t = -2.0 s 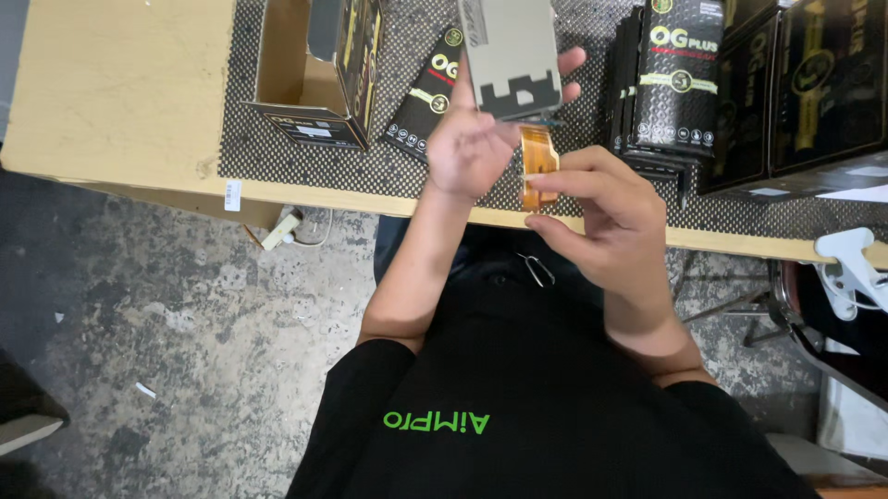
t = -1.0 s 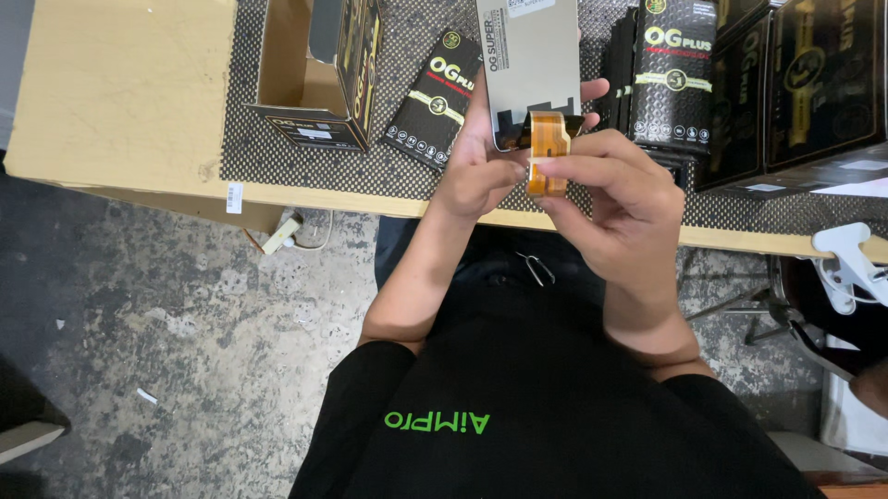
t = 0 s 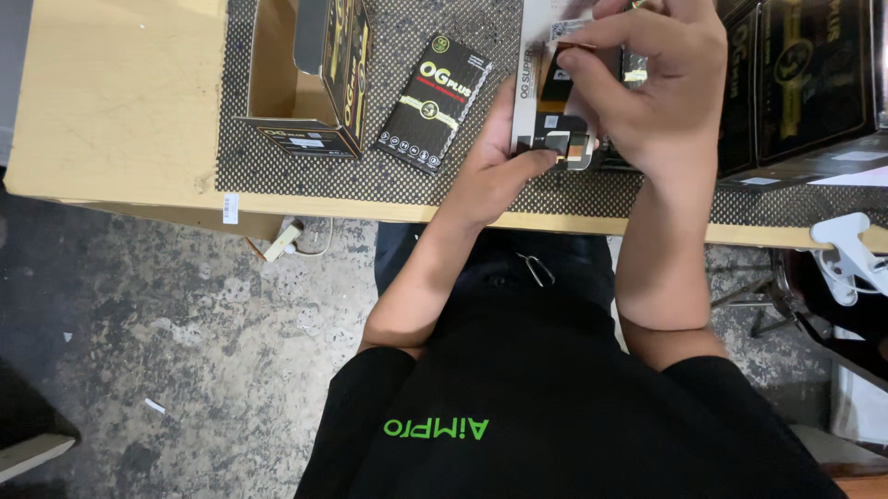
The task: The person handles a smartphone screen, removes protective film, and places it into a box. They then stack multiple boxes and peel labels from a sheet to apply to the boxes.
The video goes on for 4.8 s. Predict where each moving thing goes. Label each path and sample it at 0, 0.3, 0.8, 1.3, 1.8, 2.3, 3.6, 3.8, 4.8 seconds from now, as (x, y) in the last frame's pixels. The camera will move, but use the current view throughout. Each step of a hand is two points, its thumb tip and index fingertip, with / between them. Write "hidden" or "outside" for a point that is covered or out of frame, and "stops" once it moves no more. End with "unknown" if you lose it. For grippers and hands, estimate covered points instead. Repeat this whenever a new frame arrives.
smartphone screen with flex cable: (558, 69) (561, 64) (508, 48) (523, 64) (554, 82) (637, 154) (611, 99) (614, 97) (508, 204)
left hand: (557, 159)/(543, 72) (553, 153)/(547, 72) (517, 113)/(497, 50) (528, 119)/(478, 35) (542, 159)/(536, 63) (579, 235)/(599, 119) (577, 229)/(585, 128) (577, 233)/(599, 165) (491, 192)/(499, 174)
right hand: (573, 45)/(577, 52) (579, 44)/(581, 77) (511, 140)/(582, 41) (506, 168)/(569, 84) (549, 198)/(546, 167) (724, 112)/(743, 79) (611, 93)/(654, 32) (617, 101)/(638, 43) (507, 242)/(500, 106)

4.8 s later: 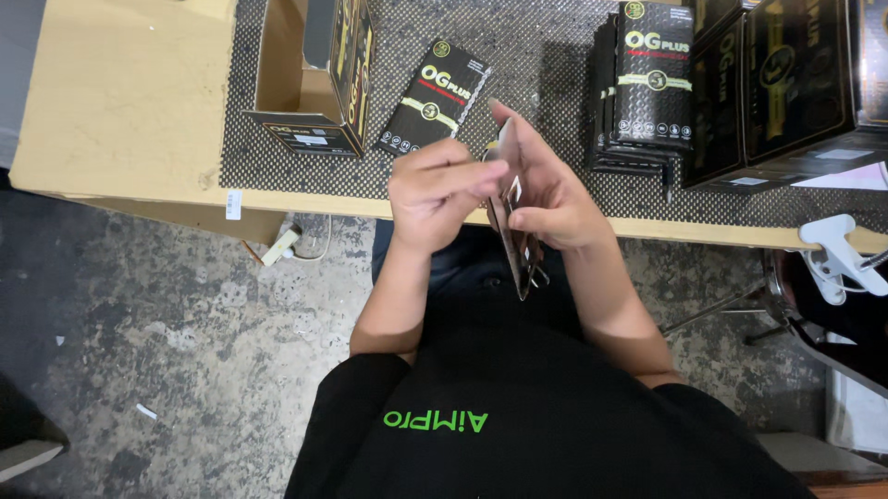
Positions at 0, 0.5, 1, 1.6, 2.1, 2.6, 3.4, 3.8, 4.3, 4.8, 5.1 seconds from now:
smartphone screen with flex cable: (512, 205) (572, 138) (596, 127) (572, 93) (565, 85) (565, 81) (614, 105) (621, 112) (573, 110) (561, 112) (558, 113)
clear printed protective film: hidden hidden hidden (572, 93) (560, 89) (567, 181) (577, 220) (575, 232) (546, 198) (543, 194) (542, 191)
left hand: (497, 193)/(505, 175) (517, 195)/(527, 182) (529, 206)/(539, 202) (500, 174)/(501, 172) (509, 181)/(508, 160) (488, 178)/(487, 158) (494, 169)/(491, 155) (492, 175)/(488, 138) (467, 157)/(458, 117) (462, 154)/(451, 118) (457, 155)/(443, 119)
right hand: (511, 242)/(505, 112) (550, 153)/(577, 87) (608, 116)/(613, 96) (687, 71)/(676, 69) (568, 127)/(569, 136) (672, 191)/(679, 190) (699, 242)/(692, 247) (696, 252)/(692, 256) (662, 220)/(650, 218) (647, 215)/(649, 207) (650, 212)/(649, 204)

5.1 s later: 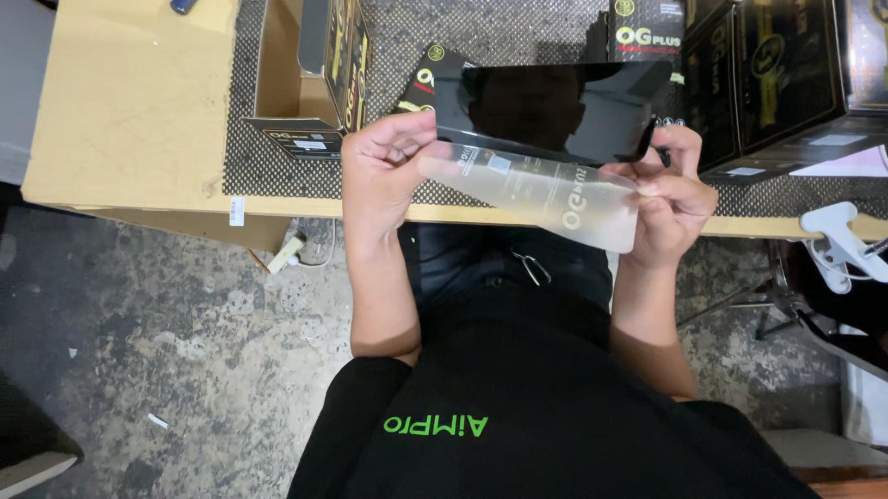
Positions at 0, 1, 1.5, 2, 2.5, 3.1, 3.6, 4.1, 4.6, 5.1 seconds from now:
smartphone screen with flex cable: (547, 111) (546, 108) (543, 130) (547, 146) (544, 150) (544, 154) (571, 119) (582, 122) (586, 122) (584, 115)
clear printed protective film: (534, 189) (546, 183) (543, 130) (547, 148) (544, 151) (544, 150) (584, 102) (597, 89) (600, 94) (597, 86)
left hand: (449, 155)/(434, 121) (455, 158)/(441, 131) (462, 168)/(470, 125) (454, 167)/(468, 139) (451, 167)/(465, 148) (451, 133)/(429, 176) (454, 110)/(457, 117) (470, 113)/(473, 100) (466, 120)/(467, 106) (460, 103)/(467, 102)
right hand: (643, 206)/(641, 198) (656, 193)/(646, 189) (655, 166)/(655, 154) (637, 187)/(648, 178) (645, 192)/(649, 183) (648, 151)/(655, 153) (747, 81)/(743, 74) (780, 55)/(787, 52) stops

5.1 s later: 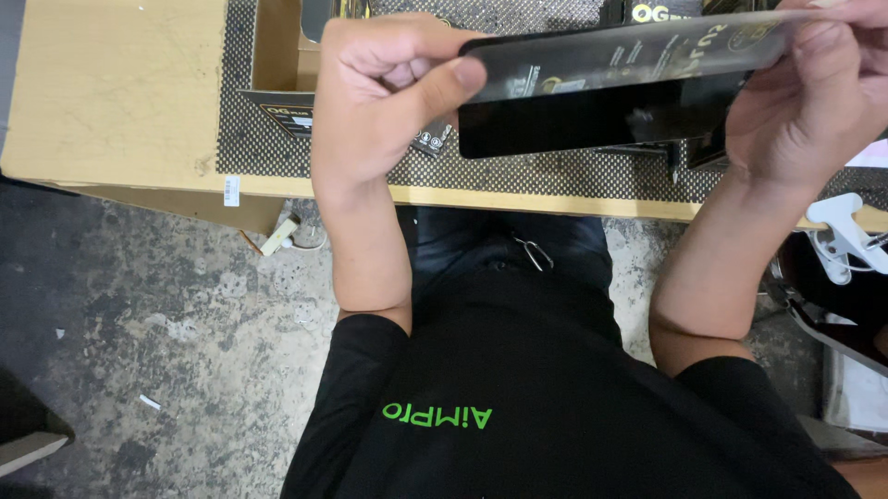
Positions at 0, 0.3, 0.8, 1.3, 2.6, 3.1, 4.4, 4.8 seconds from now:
smartphone screen with flex cable: (608, 90) (603, 77) (594, 74) (578, 78) (540, 25) (559, 46) (524, 47) (528, 49)
clear printed protective film: (624, 58) (620, 39) (614, 45) (583, 83) (540, 25) (559, 46) (524, 47) (528, 49)
left hand: (481, 72)/(488, 72) (473, 46)/(479, 29) (477, 48)/(490, 30) (472, 61)/(478, 44) (512, 117)/(483, 98) (538, 139)/(525, 93) (508, 135)/(496, 96) (511, 135)/(498, 97)
right hand: (819, 32)/(822, 27) (818, 3)/outside (772, 19)/(788, 25) (719, 99)/(724, 104) (533, 128)/(529, 116) (555, 98)/(558, 80) (529, 96)/(533, 72) (527, 98)/(533, 73)

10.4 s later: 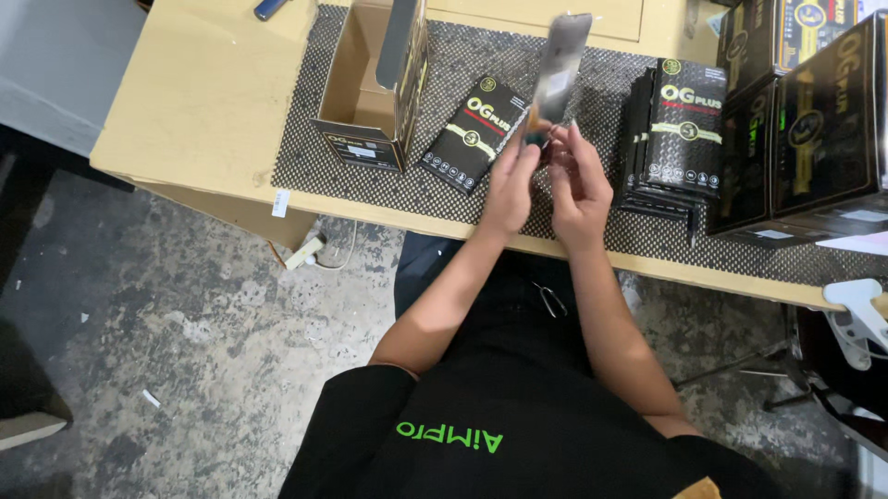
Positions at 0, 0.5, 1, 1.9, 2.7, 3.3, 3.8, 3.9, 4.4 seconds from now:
smartphone screen with flex cable: (556, 80) (540, 70) (530, 88) (529, 74) (541, 103) (579, 113) (603, 110) (600, 112) (523, 106)
clear printed protective film: hidden hidden hidden hidden hidden (579, 113) (603, 110) (600, 112) hidden
left hand: (537, 144)/(553, 119) (532, 169)/(531, 109) (525, 182)/(530, 119) (526, 138)/(526, 109) (536, 179)/(532, 122) (570, 209)/(555, 142) (545, 197)/(545, 167) (540, 189)/(523, 137) (517, 170)/(522, 128)
right hand: (556, 170)/(573, 132) (538, 199)/(554, 179) (591, 194)/(580, 188) (599, 204)/(602, 132) (570, 194)/(596, 142) (564, 167)/(575, 155) (598, 156)/(614, 121) (602, 153)/(615, 115) (531, 178)/(563, 114)

